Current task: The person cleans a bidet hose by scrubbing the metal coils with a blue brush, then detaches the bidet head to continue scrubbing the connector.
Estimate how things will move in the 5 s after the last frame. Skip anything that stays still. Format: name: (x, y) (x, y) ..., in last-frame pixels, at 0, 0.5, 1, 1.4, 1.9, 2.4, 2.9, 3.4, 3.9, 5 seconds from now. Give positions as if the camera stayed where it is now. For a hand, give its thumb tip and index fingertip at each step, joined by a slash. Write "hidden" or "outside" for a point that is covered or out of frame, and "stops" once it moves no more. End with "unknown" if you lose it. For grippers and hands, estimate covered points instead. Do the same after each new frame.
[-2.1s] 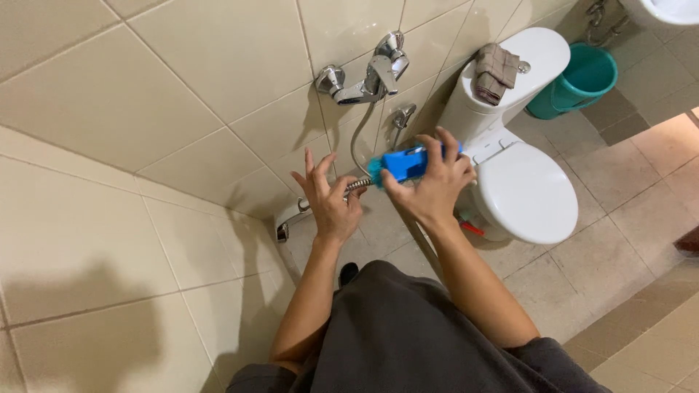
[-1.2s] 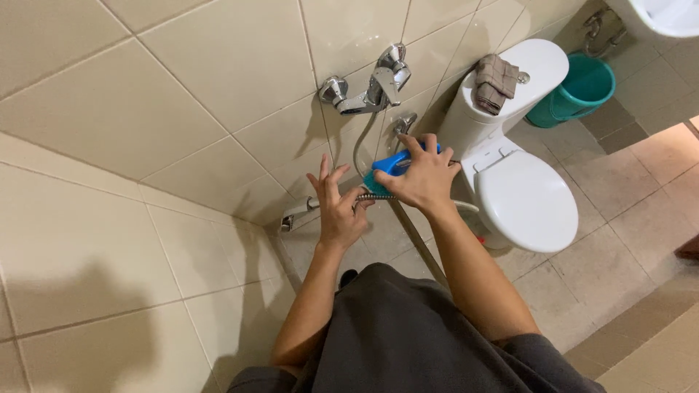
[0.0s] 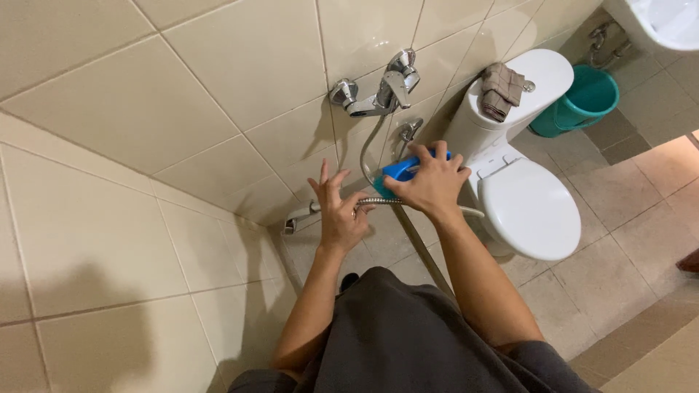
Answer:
blue scrub brush: (404, 171) (408, 170) (419, 170) (425, 168) (426, 177) (437, 180) (431, 184) (424, 189) (415, 192) (413, 193)
metal hose with spray head: (370, 201) (366, 199) (363, 197) (367, 195) (367, 192) (367, 189) (360, 185) (362, 187) stops
left hand: (375, 203)/(367, 202) (367, 201)/(361, 199) (360, 197)/(352, 195) (367, 197)/(356, 194) (364, 196)/(355, 194) (366, 193)/(355, 192) (361, 189)/(349, 189) (364, 190)/(354, 189) (365, 192)/(357, 192) (362, 196)/(359, 192)
right hand: (389, 184)/(411, 151) (393, 181)/(418, 151) (400, 180)/(430, 151) (405, 175)/(434, 144) (405, 182)/(438, 149) (408, 186)/(446, 176) (400, 198)/(437, 173) (393, 205)/(426, 180) (386, 209)/(411, 187) (385, 212)/(410, 189)

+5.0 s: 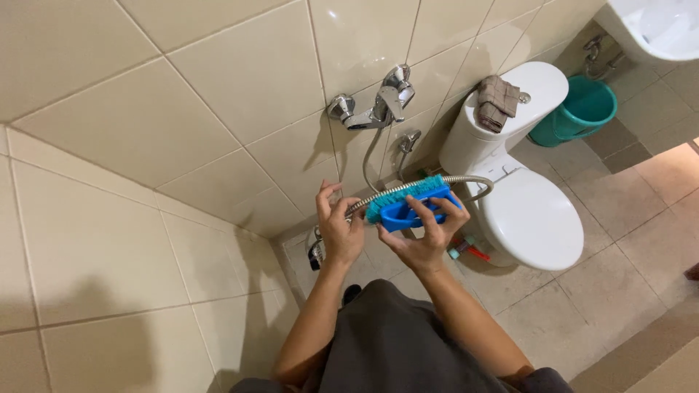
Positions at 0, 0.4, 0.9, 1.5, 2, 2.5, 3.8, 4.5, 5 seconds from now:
blue scrub brush: (412, 204) (433, 199) (422, 201) (417, 204) (420, 204) (423, 202) (449, 212) (475, 211) (493, 210)
metal hose with spray head: (364, 202) (362, 199) (362, 201) (363, 202) (360, 203) (359, 202) (391, 212) (416, 218) (425, 226)
left hand: (363, 207)/(360, 204) (364, 203)/(355, 202) (366, 203)/(356, 202) (369, 204)/(358, 204) (366, 206)/(355, 205) (365, 205)/(355, 206) (398, 213)/(386, 213) (417, 222)/(409, 221) (429, 228)/(417, 229)
right hand: (385, 223)/(409, 200) (399, 212)/(434, 193) (394, 218)/(424, 194) (390, 220)/(416, 199) (392, 223)/(420, 200) (397, 220)/(428, 196) (425, 229)/(454, 207) (451, 227)/(483, 203) (471, 220)/(503, 205)

